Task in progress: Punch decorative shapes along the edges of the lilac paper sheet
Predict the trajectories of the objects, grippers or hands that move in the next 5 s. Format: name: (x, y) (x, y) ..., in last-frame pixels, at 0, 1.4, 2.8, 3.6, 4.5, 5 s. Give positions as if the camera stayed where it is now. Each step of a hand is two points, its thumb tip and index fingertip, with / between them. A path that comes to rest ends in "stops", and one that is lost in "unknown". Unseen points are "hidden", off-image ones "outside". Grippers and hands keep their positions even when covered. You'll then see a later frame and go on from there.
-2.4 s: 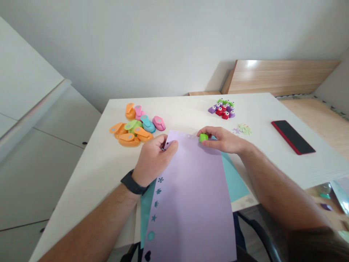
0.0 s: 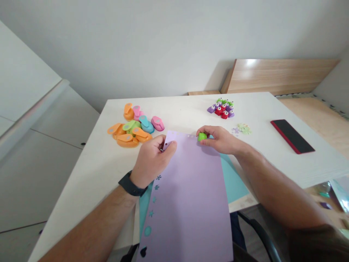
lilac paper sheet: (189, 191) (190, 203) (188, 198) (186, 198) stops
small green craft punch: (202, 137) (207, 142) (207, 131) (209, 126) (230, 120) (229, 120)
left hand: (175, 143)/(170, 151) (205, 150)/(200, 138) (172, 144)/(168, 134) stops
right hand: (201, 142)/(197, 138) (202, 147)/(198, 143) (203, 135)/(199, 131) (211, 120)/(204, 127) (227, 116)/(231, 124) (228, 115)/(229, 125)

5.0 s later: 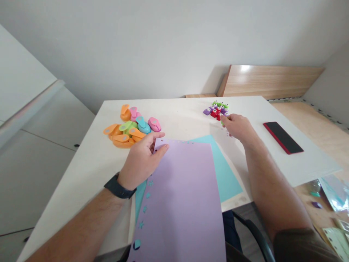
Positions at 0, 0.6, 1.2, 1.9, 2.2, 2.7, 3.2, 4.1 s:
lilac paper sheet: (181, 196) (181, 197) (182, 199) (180, 202) (177, 204) (176, 206) (178, 203) (183, 190)
small green craft punch: (224, 122) (224, 121) (213, 124) (215, 120) stops
large pink craft punch: (154, 124) (154, 124) (154, 124) (154, 124) (154, 124) (153, 124) (176, 118) (201, 121)
left hand: (168, 146)/(165, 136) (168, 146)/(164, 136) (166, 146)/(164, 136) (168, 149)/(165, 140) (168, 150)/(162, 157) (168, 151)/(160, 158) (166, 150)/(165, 154) (168, 143)/(167, 147)
right hand: (222, 117)/(224, 126) (223, 116)/(225, 125) (213, 120)/(215, 120) (214, 120)/(217, 116) (190, 127)/(193, 122) (146, 122)/(157, 125) (177, 115)/(179, 117) (206, 117)/(205, 114)

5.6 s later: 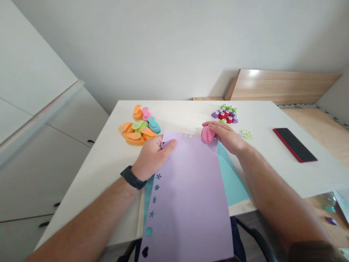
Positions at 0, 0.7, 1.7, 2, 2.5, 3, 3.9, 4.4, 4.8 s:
large pink craft punch: (207, 135) (207, 137) (207, 139) (207, 139) (206, 141) stops
right hand: (209, 125)/(203, 126) (205, 125)/(201, 130) (205, 127)/(202, 132) (205, 127)/(202, 132) (200, 132)/(201, 136) (203, 129)/(203, 137) (208, 128)/(204, 137) stops

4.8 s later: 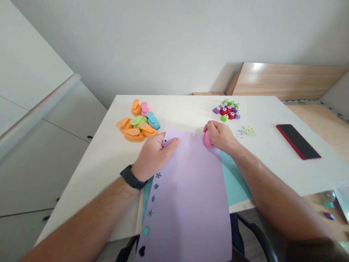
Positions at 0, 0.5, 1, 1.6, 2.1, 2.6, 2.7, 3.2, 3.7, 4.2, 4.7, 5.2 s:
large pink craft punch: (208, 138) (208, 138) (209, 138) (209, 138) (208, 138) (211, 135) (213, 132) (227, 122) (237, 120) (228, 125) (226, 126) hidden
right hand: (209, 121)/(205, 133) (209, 122)/(204, 133) (209, 122)/(205, 133) (209, 123)/(204, 134) (210, 123)/(205, 133) (212, 123)/(206, 130) (216, 120)/(210, 126) (236, 111)/(227, 115) (248, 106)/(237, 113) (235, 109)/(231, 118) (227, 113)/(227, 121) unknown

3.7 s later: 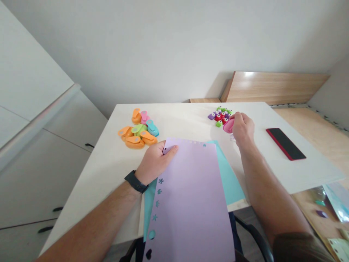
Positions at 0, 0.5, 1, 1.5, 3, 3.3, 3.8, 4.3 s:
lilac paper sheet: (191, 192) (191, 193) (192, 193) (192, 193) (186, 186) (175, 173) (167, 159) (168, 159)
large pink craft punch: (229, 126) (221, 131) (220, 132) hidden (231, 127) (230, 127) (223, 137) (224, 148)
left hand: (179, 147)/(177, 150) (180, 148)/(178, 152) (181, 148)/(178, 152) (181, 148)/(178, 153) (172, 140)/(170, 148) (154, 130)/(153, 127) (145, 124)/(145, 121) (148, 125)/(147, 122)
right hand: (237, 114)/(229, 120) (226, 116)/(224, 124) (220, 120)/(220, 127) unknown

